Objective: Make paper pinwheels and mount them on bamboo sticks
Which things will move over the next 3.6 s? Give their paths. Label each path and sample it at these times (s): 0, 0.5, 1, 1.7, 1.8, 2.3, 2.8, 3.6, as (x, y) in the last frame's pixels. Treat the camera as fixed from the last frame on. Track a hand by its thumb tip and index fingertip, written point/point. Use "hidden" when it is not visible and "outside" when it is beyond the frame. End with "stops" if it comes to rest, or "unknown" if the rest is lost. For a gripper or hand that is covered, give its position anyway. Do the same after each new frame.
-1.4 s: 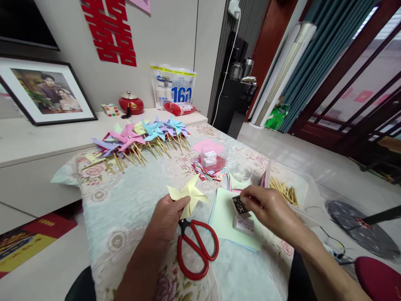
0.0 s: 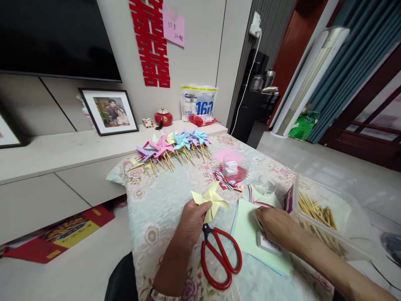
yellow paper pinwheel: (211, 199) (211, 200) (209, 199) (197, 195) stops
small metal pin: hidden hidden (239, 190) (215, 203) (211, 205) hidden hidden hidden
left hand: (215, 203)/(213, 198) (215, 203)/(212, 198) (213, 200)/(210, 196) (203, 195)/(200, 194) stops
right hand: (268, 221)/(262, 224) (272, 222)/(267, 224) (241, 209)/(243, 212) (216, 204)/(218, 207) (211, 206)/(213, 210) (203, 217)/(202, 219) (204, 214)/(200, 221) (199, 219)/(198, 221)

